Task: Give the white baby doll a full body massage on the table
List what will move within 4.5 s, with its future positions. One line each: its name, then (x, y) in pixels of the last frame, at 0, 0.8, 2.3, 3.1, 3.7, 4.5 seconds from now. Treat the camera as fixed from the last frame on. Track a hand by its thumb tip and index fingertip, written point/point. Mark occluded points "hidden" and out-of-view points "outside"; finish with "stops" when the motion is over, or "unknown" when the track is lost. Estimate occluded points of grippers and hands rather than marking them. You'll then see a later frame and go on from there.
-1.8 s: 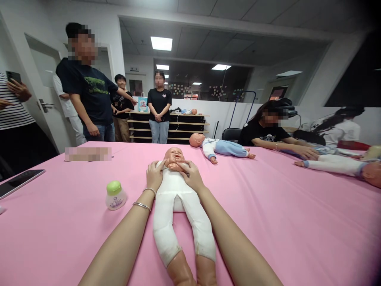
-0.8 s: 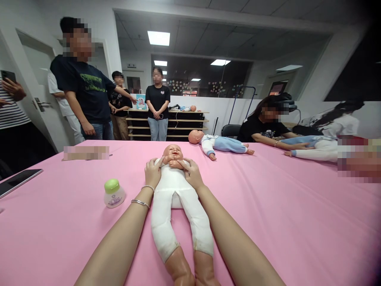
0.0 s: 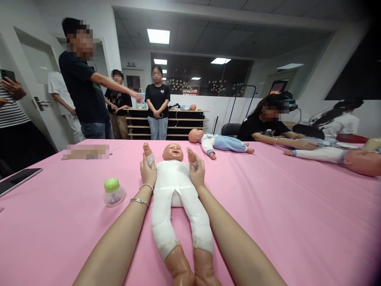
left hand: (153, 162)/(143, 153) (145, 163)/(135, 162) (144, 165)/(130, 164) (143, 172)/(130, 167) outside (182, 283)/(189, 271)
right hand: (192, 164)/(194, 155) (211, 166)/(219, 165) (205, 163)/(211, 161) (218, 162)/(219, 162) (227, 174)/(228, 170) (225, 173)/(229, 169)

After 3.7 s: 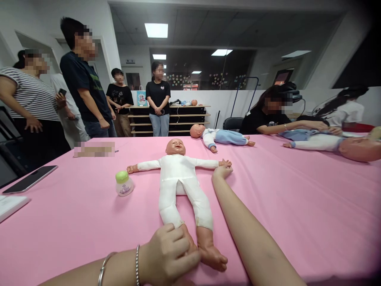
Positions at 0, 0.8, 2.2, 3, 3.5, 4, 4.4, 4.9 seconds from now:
left hand: outside/(201, 254) (187, 249)/(193, 241) (173, 230)/(177, 221) (160, 197)/(163, 186) (161, 204)/(165, 196) (174, 231)/(178, 222) (161, 185)/(165, 177) (170, 224)/(174, 215)
right hand: (228, 165)/(229, 162) (226, 164)/(230, 161) (218, 155)/(220, 154) (181, 151)/(179, 146) (190, 149)/(188, 146) (215, 148)/(217, 145) (174, 158)/(170, 156) (208, 149)/(209, 146)

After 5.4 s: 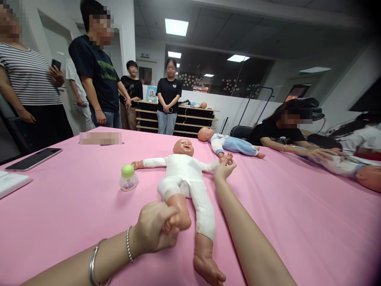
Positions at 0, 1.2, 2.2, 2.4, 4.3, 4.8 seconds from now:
left hand: (176, 222)/(182, 212) (185, 251)/(185, 250) (195, 271)/(184, 260) (194, 262)/(183, 259) unknown
right hand: (221, 153)/(219, 153) (226, 158)/(226, 155) (232, 170)/(238, 167) (232, 170)/(236, 169) unknown

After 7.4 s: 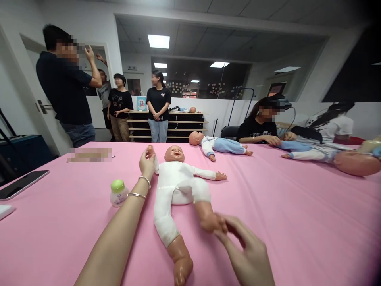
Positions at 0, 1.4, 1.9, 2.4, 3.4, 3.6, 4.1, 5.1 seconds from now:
left hand: (153, 155)/(149, 149) (171, 162)/(175, 155) (141, 162)/(138, 159) (163, 159)/(164, 150) (149, 157)/(145, 151) (164, 161)/(166, 152) (145, 160)/(139, 156) (156, 158)/(153, 152)
right hand: (216, 226)/(215, 219) (196, 181)/(198, 177) unknown

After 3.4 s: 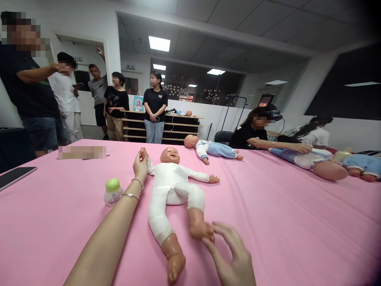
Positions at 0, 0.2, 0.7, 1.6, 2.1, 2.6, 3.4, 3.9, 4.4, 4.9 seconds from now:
left hand: (145, 157)/(141, 151) (160, 162)/(162, 153) (141, 160)/(135, 155) (152, 158)/(149, 152) (132, 164)/(128, 164) (130, 167)/(119, 167) (146, 162)/(138, 153) unknown
right hand: (205, 226)/(206, 220) (194, 192)/(195, 189) (203, 258)/(207, 251) (202, 219)/(203, 214) unknown

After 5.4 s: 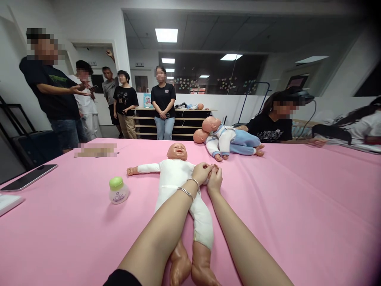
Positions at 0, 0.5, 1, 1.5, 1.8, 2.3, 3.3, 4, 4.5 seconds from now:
white baby doll: (176, 182) (176, 183) (178, 185) (175, 186) (181, 181) (180, 183) (181, 184) (165, 188) (169, 188)
left hand: (214, 165)/(212, 170) (211, 168)/(216, 167) (143, 167)/(145, 161) (133, 168)/(128, 169) (132, 163)/(129, 162) (133, 163)/(130, 159) (126, 170)/(128, 171) outside/(144, 255) (141, 267)/(155, 249)
right hand: (214, 166)/(211, 167) (233, 172)/(230, 171) (222, 172)/(230, 171) (148, 154)/(145, 150) (133, 161)/(130, 162) (133, 158)/(132, 165) (151, 226)/(138, 215) (143, 260)/(137, 261) (146, 277)/(132, 259)

